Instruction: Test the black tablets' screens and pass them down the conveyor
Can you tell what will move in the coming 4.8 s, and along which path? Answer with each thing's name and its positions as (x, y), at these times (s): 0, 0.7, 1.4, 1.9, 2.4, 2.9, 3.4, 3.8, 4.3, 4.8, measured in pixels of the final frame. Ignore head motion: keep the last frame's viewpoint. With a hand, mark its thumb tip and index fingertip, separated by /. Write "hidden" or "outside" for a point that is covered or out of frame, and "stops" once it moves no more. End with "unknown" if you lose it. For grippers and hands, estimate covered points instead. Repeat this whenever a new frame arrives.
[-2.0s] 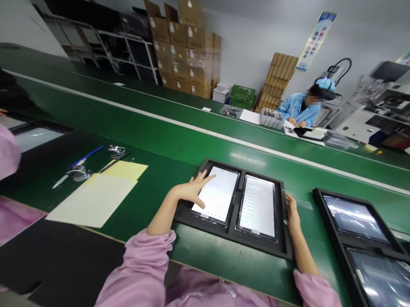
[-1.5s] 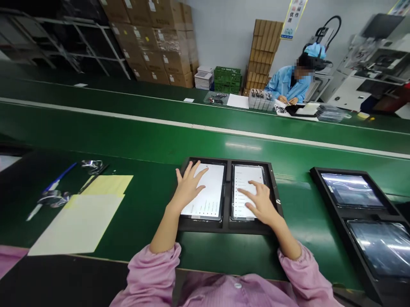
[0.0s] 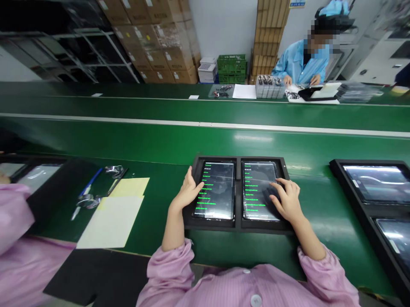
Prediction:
black foam tray with two tablets: (238, 193) (238, 194) (239, 210) stops
left hand: (202, 181)/(189, 166) (201, 180)/(191, 167) (229, 179)/(234, 172) (234, 183)/(231, 185) (226, 174)/(227, 179) (225, 171)/(224, 174) (225, 174)/(219, 175) (226, 175)/(218, 175) (222, 194)/(222, 176) (221, 167)/(223, 170)
right hand: (271, 193)/(269, 184) (269, 190)/(271, 176) (272, 176)/(270, 172) (271, 178)/(265, 179) (278, 174)/(270, 179) (273, 170)/(275, 176) unknown

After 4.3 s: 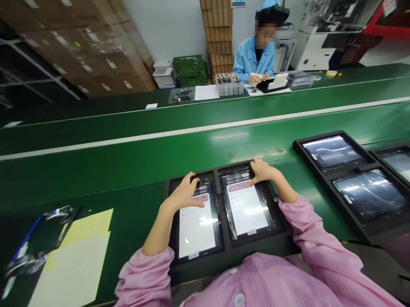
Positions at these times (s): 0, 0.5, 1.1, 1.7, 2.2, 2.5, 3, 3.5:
left hand: (203, 201)/(200, 183) (196, 175)/(199, 176) (214, 189)/(211, 180) (205, 211)/(212, 177) (213, 208)/(215, 194) (213, 196)/(215, 192) (212, 188)/(215, 190) (203, 183)/(209, 175)
right hand: (247, 185)/(251, 172) (253, 163)/(254, 167) (261, 182)/(257, 183) (257, 190)/(253, 197) (265, 183)/(259, 182) (266, 184)/(259, 180) (266, 184)/(258, 178) (266, 183)/(258, 176)

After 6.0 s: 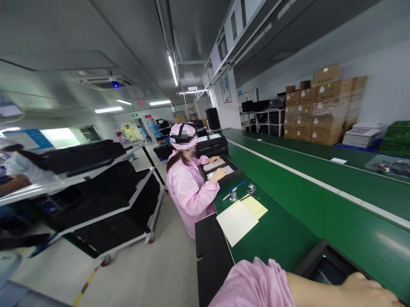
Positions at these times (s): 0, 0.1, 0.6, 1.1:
black foam tray with two tablets: (340, 280) (340, 280) (348, 287) outside
left hand: outside outside outside (318, 291)/(329, 261)

